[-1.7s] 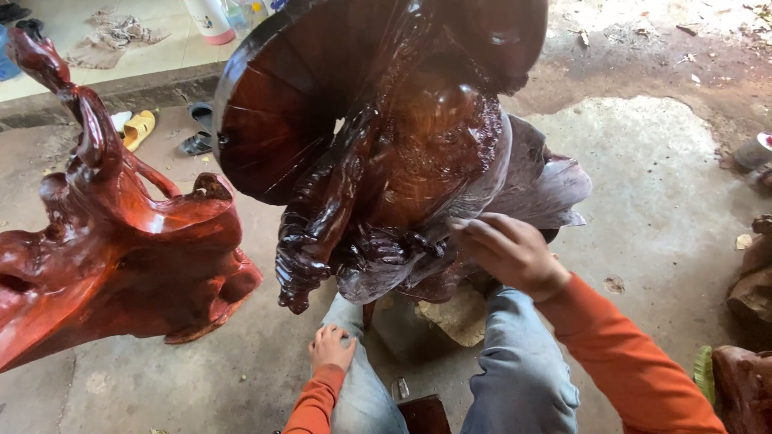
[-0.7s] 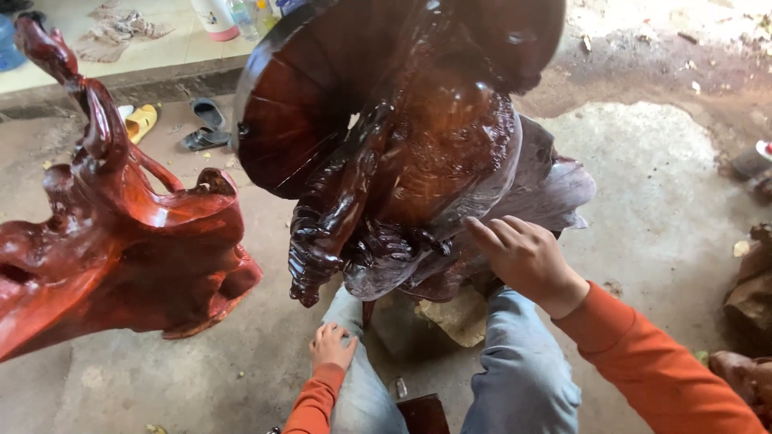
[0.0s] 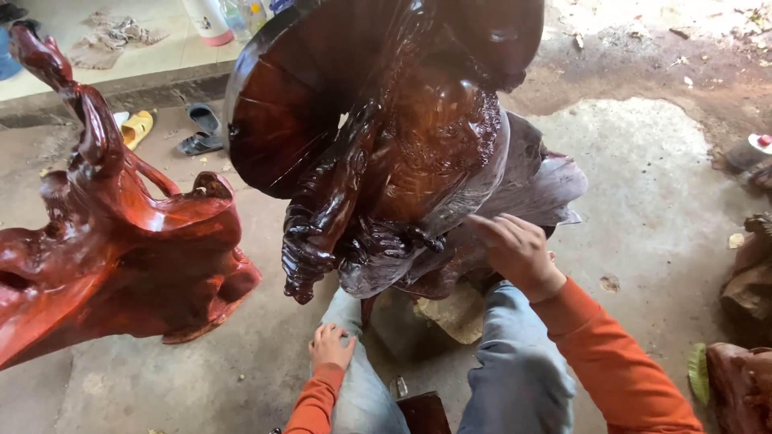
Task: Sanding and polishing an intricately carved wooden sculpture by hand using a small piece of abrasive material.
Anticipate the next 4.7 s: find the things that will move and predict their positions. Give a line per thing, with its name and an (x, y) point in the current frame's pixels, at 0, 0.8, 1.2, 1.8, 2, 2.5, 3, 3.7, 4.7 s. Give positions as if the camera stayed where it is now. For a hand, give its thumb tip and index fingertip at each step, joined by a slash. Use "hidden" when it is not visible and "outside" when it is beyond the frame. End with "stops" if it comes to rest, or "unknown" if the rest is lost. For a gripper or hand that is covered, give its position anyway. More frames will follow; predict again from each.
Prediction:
small grey piece of sandpaper: (472, 222) (464, 215) (494, 209) (494, 204) (496, 205) (494, 208) (494, 209) (484, 205) (497, 202)
right hand: (478, 233)/(467, 214) (472, 222)/(467, 213) (488, 211)/(495, 214) (489, 208)/(495, 215) (489, 207)/(493, 213) (486, 211)/(491, 214) (484, 217)/(491, 219) (484, 209)/(486, 205) (491, 207)/(493, 204)

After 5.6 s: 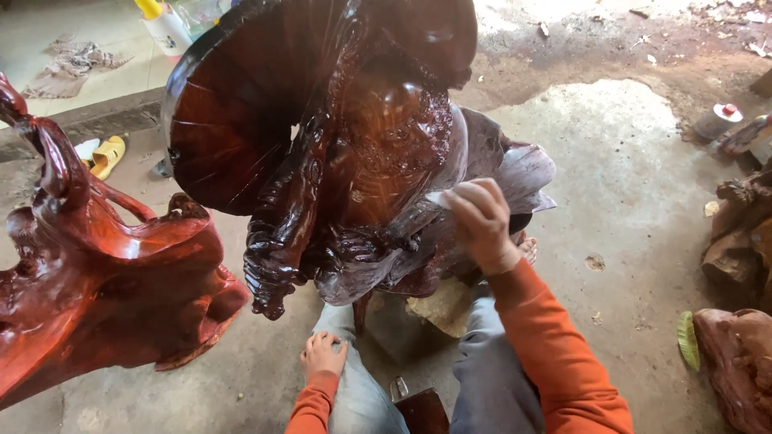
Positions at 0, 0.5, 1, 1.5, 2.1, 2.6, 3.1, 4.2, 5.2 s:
small grey piece of sandpaper: (437, 198) (482, 183) (472, 189) (478, 175) (475, 196) (475, 192) (476, 184) (478, 190) (511, 149)
right hand: (447, 198)/(446, 190) (472, 186)/(479, 181) (471, 189)/(478, 183) (472, 178)/(473, 174) (473, 192)/(474, 182) (472, 192)/(473, 183) (476, 186)/(479, 177) (474, 188)/(478, 182) (486, 137)/(498, 144)

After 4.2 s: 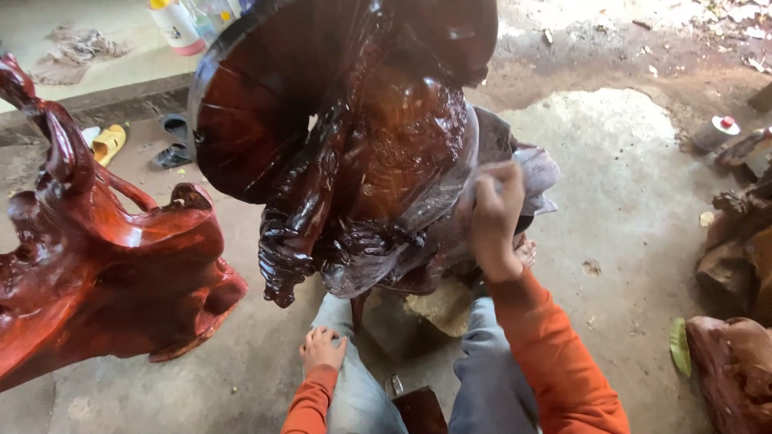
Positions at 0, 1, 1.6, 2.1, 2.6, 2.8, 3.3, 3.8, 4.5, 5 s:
small grey piece of sandpaper: (482, 184) (515, 144) (532, 134) (519, 156) (498, 176) (497, 140) (475, 132) (480, 149) (463, 152) (452, 159)
left hand: (345, 337)/(337, 337) (344, 337)/(337, 336) (344, 339)/(337, 337) (343, 341)/(334, 341) (338, 340)/(331, 338) (339, 343)/(332, 342) (337, 344)/(330, 342) (337, 343)/(330, 339) (338, 364)/(329, 349) (330, 365)/(320, 348)
right hand: (478, 182)/(483, 176) (491, 131)/(503, 138) (508, 124)/(527, 135) (495, 141)/(510, 152) (486, 162)/(499, 175) (486, 133)/(491, 132) (476, 135)/(477, 130) (470, 154)/(468, 146) (448, 164)/(462, 134) (445, 167)/(446, 150)

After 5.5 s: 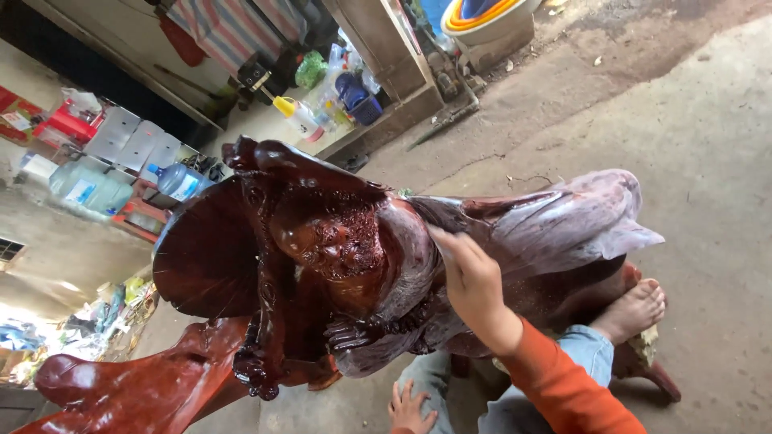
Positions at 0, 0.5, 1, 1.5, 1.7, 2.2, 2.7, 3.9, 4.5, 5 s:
small grey piece of sandpaper: (435, 236) (444, 226) (425, 205) (449, 222) (458, 253) (459, 224) (465, 243) (473, 265) (471, 252) (473, 283)
right hand: (441, 250)/(429, 229) (452, 235)/(438, 214) (451, 226)/(430, 202) (459, 240)/(449, 214) (465, 263)/(455, 241) (469, 243)/(458, 217) (477, 261)/(466, 236) (470, 284)/(463, 256) (470, 265)/(463, 241) (472, 286)/(469, 260)

